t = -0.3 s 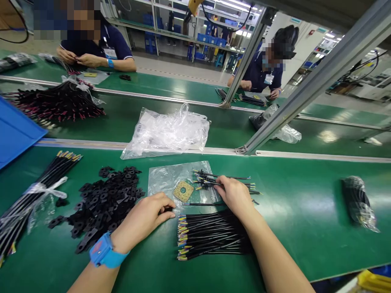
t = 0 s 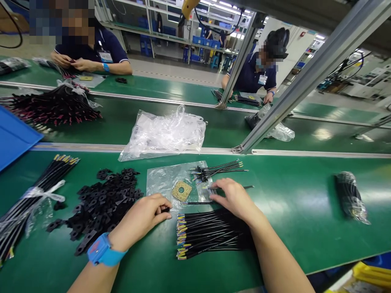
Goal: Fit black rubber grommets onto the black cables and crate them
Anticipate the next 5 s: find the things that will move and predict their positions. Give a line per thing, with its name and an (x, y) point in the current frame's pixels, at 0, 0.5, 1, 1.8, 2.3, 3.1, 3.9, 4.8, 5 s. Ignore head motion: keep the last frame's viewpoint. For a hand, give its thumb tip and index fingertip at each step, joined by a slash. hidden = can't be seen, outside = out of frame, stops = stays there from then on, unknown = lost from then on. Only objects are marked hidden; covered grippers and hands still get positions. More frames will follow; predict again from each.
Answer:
black cable: (214, 203) (214, 203) (220, 196) (218, 204) (223, 207) (218, 214) (220, 214) (225, 181) (225, 181)
black rubber grommet: (165, 209) (163, 207) (163, 193) (173, 194) (174, 196) (185, 213) (193, 212) (205, 178) (204, 175)
left hand: (171, 212)/(170, 212) (169, 210)/(169, 208) (167, 194)/(165, 191) (176, 195)/(171, 192) (180, 200)/(172, 195) (186, 217)/(182, 212) (174, 212)/(170, 184) (135, 187)/(133, 184) (135, 194)/(138, 191)
right hand: (212, 193)/(211, 189) (212, 204)/(209, 196) (201, 195)/(194, 196) (208, 203)/(196, 197) (209, 209)/(195, 203) (199, 213)/(195, 211) (202, 208)/(199, 207) (213, 185)/(209, 180) (206, 207)/(205, 207)

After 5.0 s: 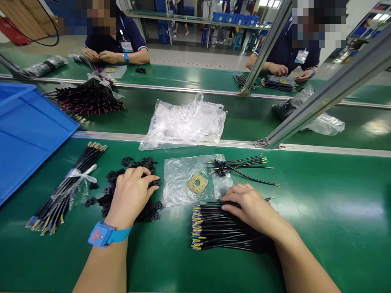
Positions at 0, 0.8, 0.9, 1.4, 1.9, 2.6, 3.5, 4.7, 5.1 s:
black cable: hidden (234, 193) (234, 193) (237, 195) (237, 197) (240, 203) (236, 217) (248, 184) (246, 182)
black rubber grommet: hidden (172, 187) (172, 187) (173, 186) (186, 181) (192, 188) (200, 212) (225, 183) (222, 183)
left hand: (154, 182)/(156, 179) (175, 186)/(176, 186) (173, 186)/(177, 183) (167, 186)/(175, 180) (188, 186)/(188, 177) (197, 194)/(195, 185) (209, 220)/(206, 207) (131, 163)/(131, 156) (152, 177)/(150, 172)
right hand: (223, 202)/(222, 202) (219, 191)/(213, 191) (219, 191)/(212, 191) (221, 193)/(210, 187) (227, 194)/(215, 186) (229, 202)/(214, 196) (216, 214)/(212, 209) (231, 187)/(225, 183) (226, 193)/(221, 187)

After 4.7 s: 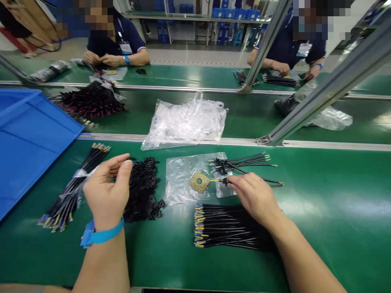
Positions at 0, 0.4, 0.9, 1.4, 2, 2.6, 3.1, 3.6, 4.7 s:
black cable: hidden hidden hidden (236, 196) (236, 198) (236, 206) (234, 206) (235, 211) (250, 185)
black rubber grommet: hidden hidden (155, 180) (174, 187) (184, 179) (190, 184) (200, 195) (208, 204) (223, 180)
left hand: (130, 163)/(130, 156) (153, 177)/(151, 172) (154, 182)/(156, 182) (174, 186)/(176, 184) (182, 182)/(181, 178) (196, 188)/(183, 191) (200, 198)/(197, 203) (207, 206)/(205, 215) (167, 190)/(164, 191)
right hand: (231, 184)/(225, 181) (227, 190)/(221, 185) (221, 203)/(218, 205) (220, 191)/(213, 191) (221, 194)/(212, 185) (221, 200)/(207, 193) (220, 199)/(213, 195) (216, 204)/(210, 206) (219, 209)/(218, 207)

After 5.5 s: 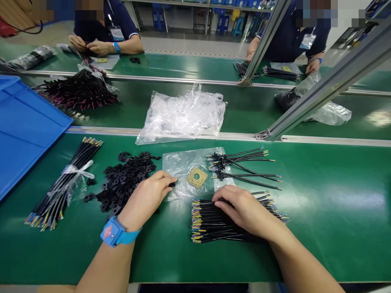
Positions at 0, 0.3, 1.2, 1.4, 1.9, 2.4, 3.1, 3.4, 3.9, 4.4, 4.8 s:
black cable: (235, 199) (235, 188) (233, 195) (233, 196) (235, 199) (235, 209) (230, 211) (249, 177) stops
black rubber grommet: (172, 184) (171, 183) (187, 178) (188, 180) (190, 183) (197, 199) (203, 207) (222, 174) stops
black cable: hidden hidden hidden hidden hidden hidden hidden hidden (234, 201) (236, 190) (236, 193)
black rubber grommet: hidden hidden hidden hidden hidden hidden hidden hidden (150, 168) (173, 177) (176, 179)
left hand: (169, 185)/(176, 180) (171, 184)/(174, 179) (188, 178)/(190, 174) (188, 179)/(191, 175) (194, 184)/(194, 179) (203, 203)/(200, 196) (206, 215)/(206, 193) (142, 163)/(142, 159) (151, 167)/(150, 165) (169, 177)/(168, 184) (175, 181)/(178, 176)
right hand: (217, 201)/(214, 202) (217, 186)/(210, 186) (224, 193)/(210, 186) (223, 193)/(209, 186) (230, 201)/(211, 188) (222, 207)/(209, 200) (211, 206)/(208, 207) (232, 180)/(228, 174) (220, 202)/(220, 204) (220, 188)/(212, 188) (222, 189)/(214, 187)

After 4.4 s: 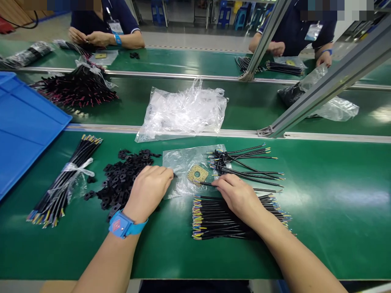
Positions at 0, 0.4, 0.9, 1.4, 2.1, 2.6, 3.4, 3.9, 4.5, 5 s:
black cable: (237, 188) (237, 191) (232, 194) (232, 197) (234, 201) (236, 205) (257, 179) (250, 179) stops
black rubber grommet: (173, 175) (176, 177) (183, 175) (186, 176) (198, 189) (206, 199) (227, 172) (222, 170) stops
black rubber grommet: hidden hidden hidden hidden hidden hidden hidden hidden (161, 160) (171, 163)
left hand: (169, 175)/(168, 182) (175, 179)/(178, 174) (186, 178)/(186, 173) (191, 181)/(180, 183) (197, 193)/(195, 197) (205, 202)/(202, 208) (139, 157)/(142, 154) (156, 160)/(159, 164) (162, 161)/(164, 154) (173, 166)/(171, 158)
right hand: (220, 186)/(213, 185) (223, 186)/(215, 185) (222, 189)/(209, 183) (222, 194)/(207, 184) (222, 194)/(213, 190) (215, 200)/(209, 202) (236, 175)/(232, 171) (218, 197)/(216, 195) (216, 202)/(214, 203) (216, 192)/(210, 192)

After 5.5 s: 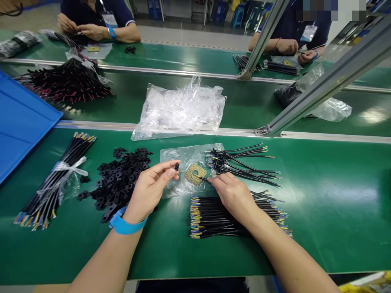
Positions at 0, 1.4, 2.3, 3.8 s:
black cable: (235, 190) (231, 205) (228, 207) (248, 172)
black rubber grommet: (177, 167) (194, 196) (202, 203) (220, 168)
left hand: (177, 167)/(179, 162) (200, 202)/(202, 188) (206, 211)/(211, 194) (167, 165)/(170, 162)
right hand: (216, 182)/(208, 180) (211, 199)/(207, 199) (208, 202)/(205, 205) (213, 199)/(214, 202)

